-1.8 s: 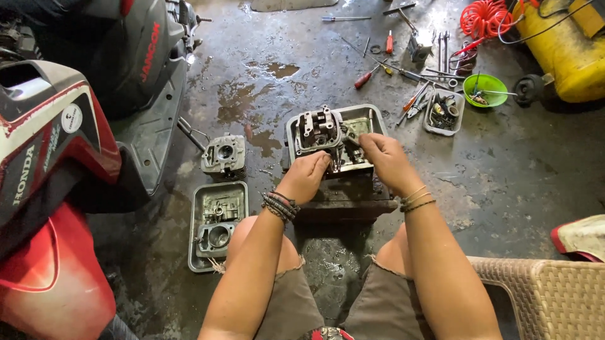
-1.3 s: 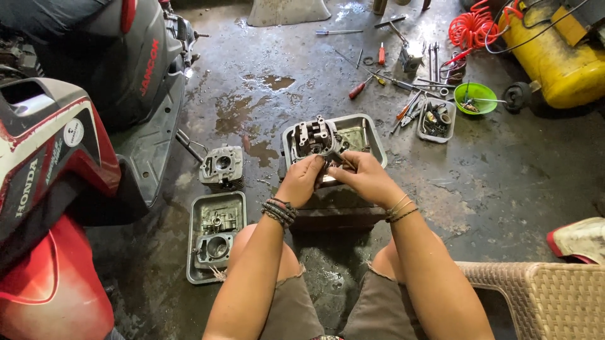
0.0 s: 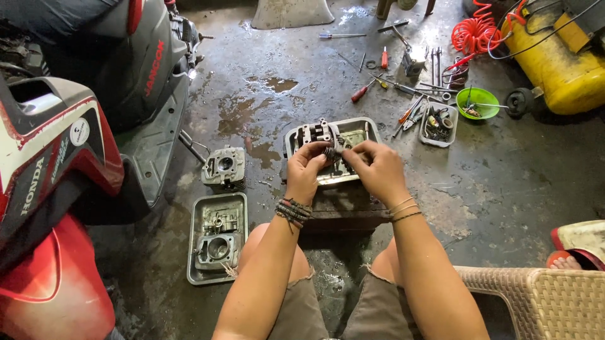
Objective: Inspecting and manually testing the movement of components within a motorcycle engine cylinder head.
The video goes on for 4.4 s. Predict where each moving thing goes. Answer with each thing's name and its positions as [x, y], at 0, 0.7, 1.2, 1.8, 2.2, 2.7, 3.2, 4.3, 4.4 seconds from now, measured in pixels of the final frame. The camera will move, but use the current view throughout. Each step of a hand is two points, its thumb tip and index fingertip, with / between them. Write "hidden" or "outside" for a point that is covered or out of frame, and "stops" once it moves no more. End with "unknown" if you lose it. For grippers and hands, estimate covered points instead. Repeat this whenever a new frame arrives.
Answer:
metal valve spring: [330, 153] [333, 154] [330, 161] [330, 160] [334, 156] [331, 163] [334, 162] [334, 164] [337, 167]
left hand: [324, 154]/[326, 143] [329, 158]/[333, 143] [327, 163]/[324, 143] [322, 166]/[318, 142] [328, 161]/[328, 150] [327, 162]/[328, 151] [331, 166]/[331, 155] stops
right hand: [343, 152]/[350, 154] [336, 164]/[345, 157] [340, 155]/[343, 159] [336, 171]/[339, 164] [335, 165]/[342, 161] [350, 147]/[352, 154] [341, 155]/[342, 162] [342, 156]/[347, 158] [349, 152]/[360, 153]

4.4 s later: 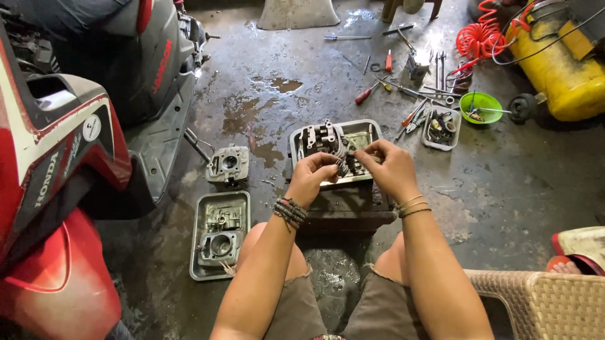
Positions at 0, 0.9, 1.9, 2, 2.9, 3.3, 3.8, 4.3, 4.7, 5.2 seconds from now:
metal valve spring: [341, 167] [340, 179] [340, 180] [340, 180] [343, 176] [337, 170] [341, 173] [343, 169] [329, 160] [324, 156]
small cleaning brush: [356, 155] [362, 161] [353, 171] [352, 172] [357, 170] [356, 165] [351, 170] [357, 150] [343, 138] [358, 148]
left hand: [336, 167]/[339, 159] [340, 172]/[340, 175] [340, 176]/[341, 177] [341, 176]/[343, 175] [335, 174]/[344, 164] [329, 170]/[338, 160] [335, 174]/[343, 162] [348, 168]/[351, 161] [329, 166]/[328, 152] [317, 151]/[325, 153]
right hand: [355, 153]/[364, 154] [361, 156]/[359, 155] [349, 165]/[343, 162] [346, 168]/[344, 164] [362, 156]/[357, 155] [366, 151]/[361, 150] [356, 155]/[350, 152] [351, 145]/[353, 144] [353, 137]/[353, 136] [359, 149]/[360, 151]

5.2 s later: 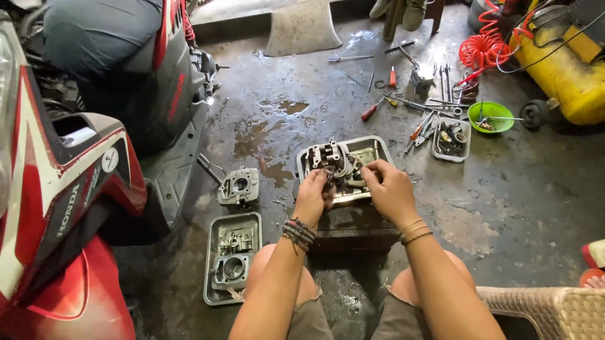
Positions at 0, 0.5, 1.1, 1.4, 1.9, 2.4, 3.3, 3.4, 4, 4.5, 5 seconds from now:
metal valve spring: [328, 178] [342, 189] [343, 184] [334, 181] [336, 184] [335, 187] [326, 187] [327, 191] [319, 187] [326, 190] [329, 189]
small cleaning brush: [360, 168] [357, 183] [355, 175] [350, 184] [348, 187] [349, 179] [358, 169] [347, 184] [358, 170] [360, 181] [355, 186]
left hand: [321, 173]/[329, 175] [341, 194]/[348, 179] [337, 188]/[343, 169] [330, 184]/[336, 168] [332, 187]/[329, 180] [334, 194]/[332, 178] [320, 195]/[324, 177] [326, 196]/[330, 179] [320, 191]/[320, 174] [325, 198]/[315, 174] [326, 198]/[318, 176]
right hand: [361, 170]/[363, 171] [365, 168]/[364, 167] [362, 170]/[354, 171] [336, 191]/[338, 175] [340, 198]/[338, 182] [341, 184]/[347, 172] [349, 177]/[359, 165] [333, 189]/[342, 171] [349, 176]/[362, 165] [343, 182]/[351, 168] [336, 188]/[346, 170]

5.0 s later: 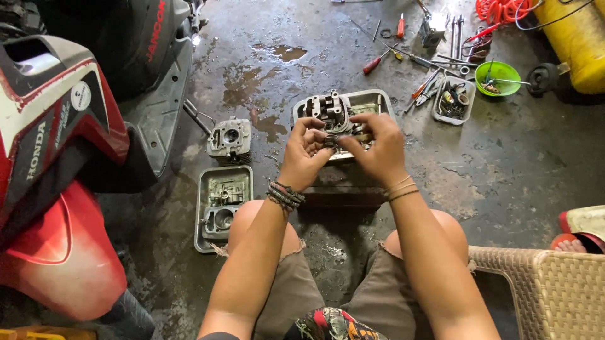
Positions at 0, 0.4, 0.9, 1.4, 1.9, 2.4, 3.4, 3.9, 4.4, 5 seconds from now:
metal valve spring: [330, 141] [327, 140] [339, 140] [339, 141] [336, 136] [333, 136] [329, 130] [342, 135] [343, 133] [338, 127]
small cleaning brush: [358, 138] [362, 136] [361, 138] [359, 138] [358, 138] [362, 135] [362, 132] [368, 133] [373, 132] [369, 126]
left hand: [326, 150]/[319, 125] [323, 148]/[320, 131] [343, 148]/[342, 131] [337, 147]/[337, 130] [335, 146]/[335, 131] [329, 143]/[327, 126] [328, 139]/[323, 119] [340, 143]/[331, 117] [341, 138]/[335, 114] [332, 134]/[326, 110]
right hand: [338, 139]/[351, 121] [345, 135]/[356, 123] [343, 134]/[352, 125] [341, 136]/[350, 126] [337, 135]/[350, 125] [347, 131]/[359, 124] [345, 133]/[361, 125] [350, 131]/[366, 122] [353, 127]/[370, 121] [356, 125]/[372, 121]

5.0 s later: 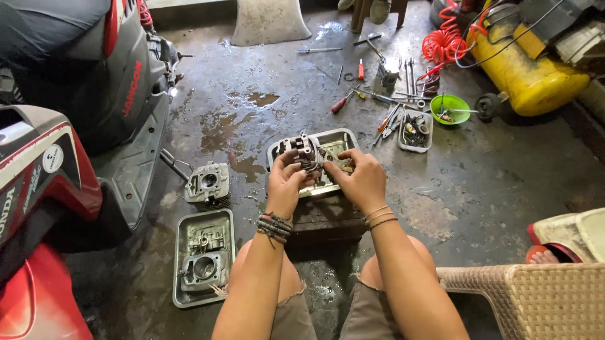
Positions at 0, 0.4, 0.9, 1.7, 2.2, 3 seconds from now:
left hand: [304, 173]/[297, 151] [307, 172]/[302, 152] [303, 173]/[294, 152] [317, 178]/[310, 156] [304, 174]/[297, 154] [313, 176]/[317, 165]
right hand: [325, 164]/[340, 159] [324, 163]/[338, 158] [323, 165]/[338, 159] [318, 168]/[330, 160] [318, 166]/[333, 160] [315, 168]/[324, 165]

